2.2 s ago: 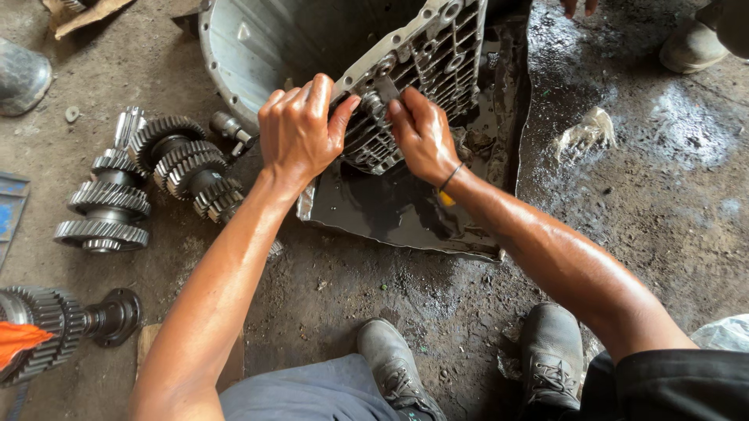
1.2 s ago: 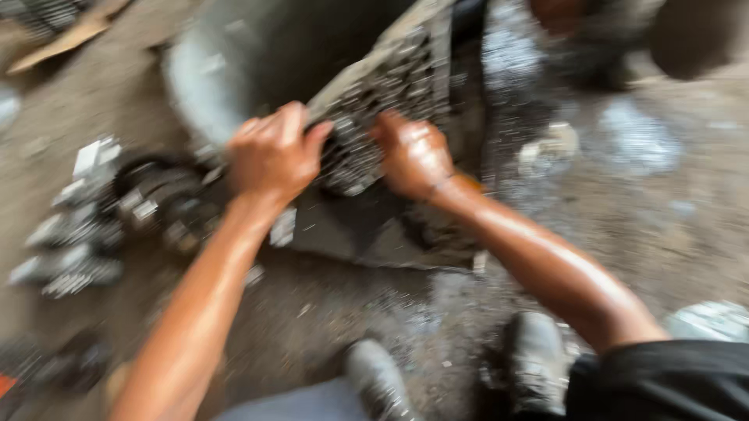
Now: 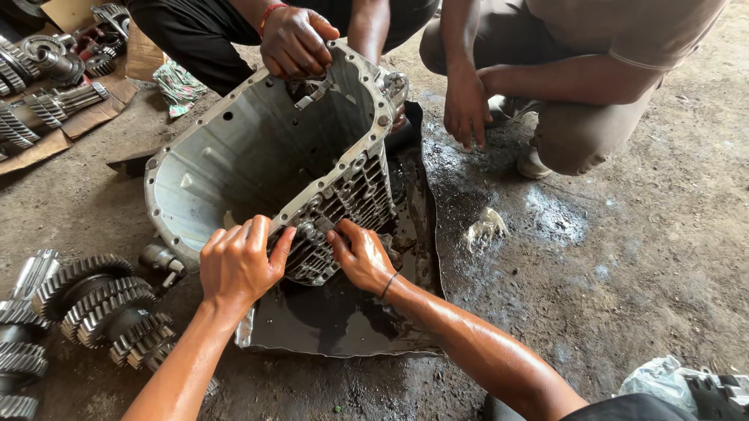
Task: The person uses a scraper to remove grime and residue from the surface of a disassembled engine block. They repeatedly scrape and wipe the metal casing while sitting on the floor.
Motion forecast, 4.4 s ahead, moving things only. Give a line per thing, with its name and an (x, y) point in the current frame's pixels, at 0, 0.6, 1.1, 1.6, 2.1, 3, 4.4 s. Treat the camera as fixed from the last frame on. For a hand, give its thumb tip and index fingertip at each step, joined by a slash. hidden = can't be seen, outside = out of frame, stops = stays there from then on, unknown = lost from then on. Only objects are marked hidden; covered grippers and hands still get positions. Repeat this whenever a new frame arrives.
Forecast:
yellow-handled metal scraper: (352, 251) (348, 252) (352, 226) (351, 214) (356, 215) (347, 225) (349, 222)
ribbed metal engine casing: (281, 164) (279, 165) (278, 170) (274, 176) stops
left hand: (290, 227)/(264, 234) (288, 223)/(261, 230) (291, 202)/(263, 210) (289, 196)/(260, 202) (290, 196)/(261, 202) (291, 202)/(264, 205) (291, 201)/(266, 208)
right hand: (329, 231)/(337, 245) (326, 229)/(336, 242) (329, 211)/(335, 224) (327, 198)/(335, 210) (320, 199)/(327, 202) (320, 209)/(328, 212) (322, 206)/(332, 213)

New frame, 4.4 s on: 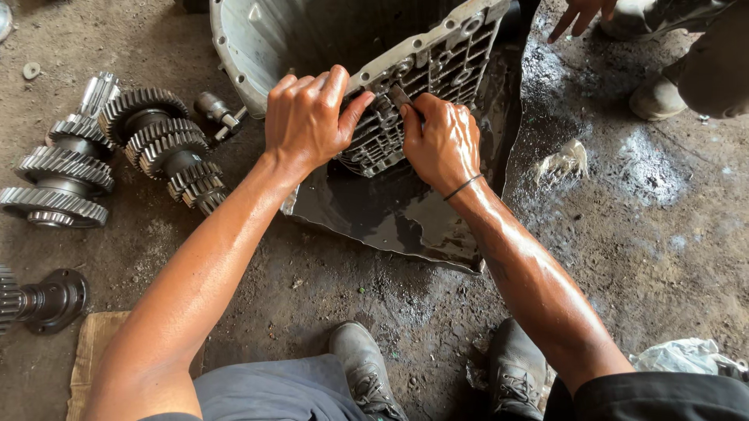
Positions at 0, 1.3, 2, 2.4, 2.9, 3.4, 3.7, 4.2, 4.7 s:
yellow-handled metal scraper: (431, 136) (424, 159) (419, 191) (430, 201) (438, 185) (455, 178) (453, 187) (454, 197) (411, 232)
ribbed metal engine casing: (357, 53) (364, 44) (383, 34) (379, 34) (363, 56) (378, 29) (383, 29) (377, 56) (369, 39)
left hand: (371, 93)/(341, 95) (369, 98)/(336, 100) (379, 117)/(347, 118) (377, 119)/(345, 121) (371, 111)/(342, 108) (387, 102)/(356, 96) (384, 115)/(350, 116) (383, 120)/(352, 118) (363, 107)/(332, 106)
right hand: (405, 107)/(414, 120) (403, 125)/(407, 136) (407, 147)/(405, 166) (420, 153)/(413, 171) (426, 133)/(422, 141) (444, 131)/(440, 139) (444, 143)/(441, 152) (439, 151)/(437, 161) (398, 234)/(388, 227)

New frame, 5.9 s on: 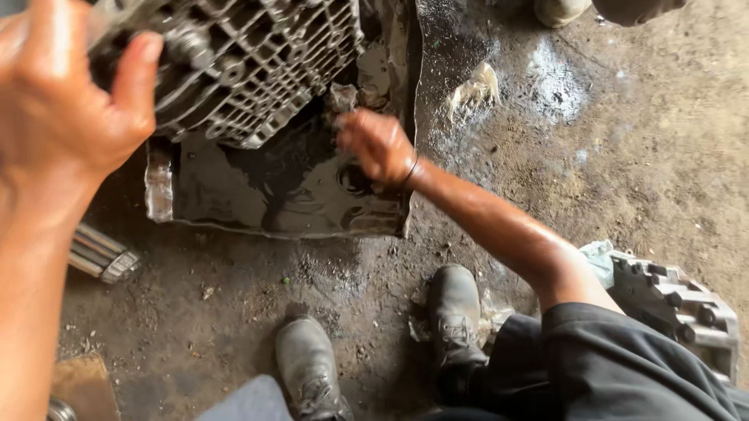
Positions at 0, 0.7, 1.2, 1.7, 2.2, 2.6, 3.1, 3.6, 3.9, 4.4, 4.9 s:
yellow-handled metal scraper: (369, 146) (391, 121) (408, 112) (395, 99) (391, 95) (414, 84) (410, 94) (394, 111) (374, 121) (378, 124) (377, 140)
ribbed metal engine casing: (217, 47) (192, 16) (202, 27) outside outside outside outside outside outside outside outside
left hand: (154, 64)/(113, 51) (267, 58)/(217, 58) (272, 68)/(229, 57) (262, 58)/(216, 47) (251, 52)/(207, 42) (255, 48)/(213, 37) (251, 54)/(206, 24) (256, 68)/(211, 56) (251, 78)/(197, 82) (257, 77)/(203, 83) (246, 69)/(192, 69)
right hand: (351, 130)/(342, 119) (375, 71)/(374, 74) (383, 65)/(374, 43) (364, 48)/(363, 44) (367, 46)/(361, 25) (378, 42)/(381, 30) (373, 50)/(382, 76) (371, 50)/(365, 59) (364, 66)/(372, 55) (358, 81)/(376, 53) (359, 88)/(373, 63)

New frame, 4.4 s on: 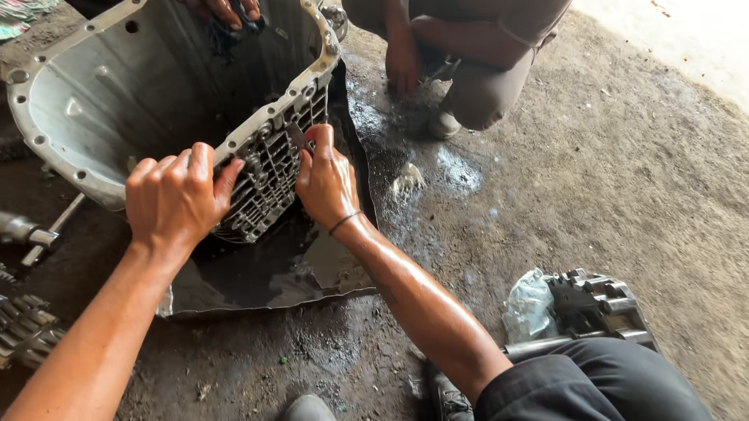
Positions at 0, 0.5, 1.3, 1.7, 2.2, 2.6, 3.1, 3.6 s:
yellow-handled metal scraper: (322, 175) (324, 184) (288, 174) (304, 161) (323, 170) (320, 170) (325, 171) (349, 235)
left hand: (240, 162)/(203, 173) (234, 158)/(198, 165) (223, 149)/(189, 153) (224, 149)/(191, 151) (227, 151)/(195, 151) (227, 153)/(195, 149) (223, 156)/(191, 151) (229, 167)/(194, 171)
right hand: (303, 153)/(311, 135) (305, 156)/(311, 139) (270, 143)/(273, 135) (273, 138)/(275, 135) (275, 136)/(275, 138) (277, 133)/(279, 139) (275, 134)/(274, 141) (341, 170)/(342, 168)

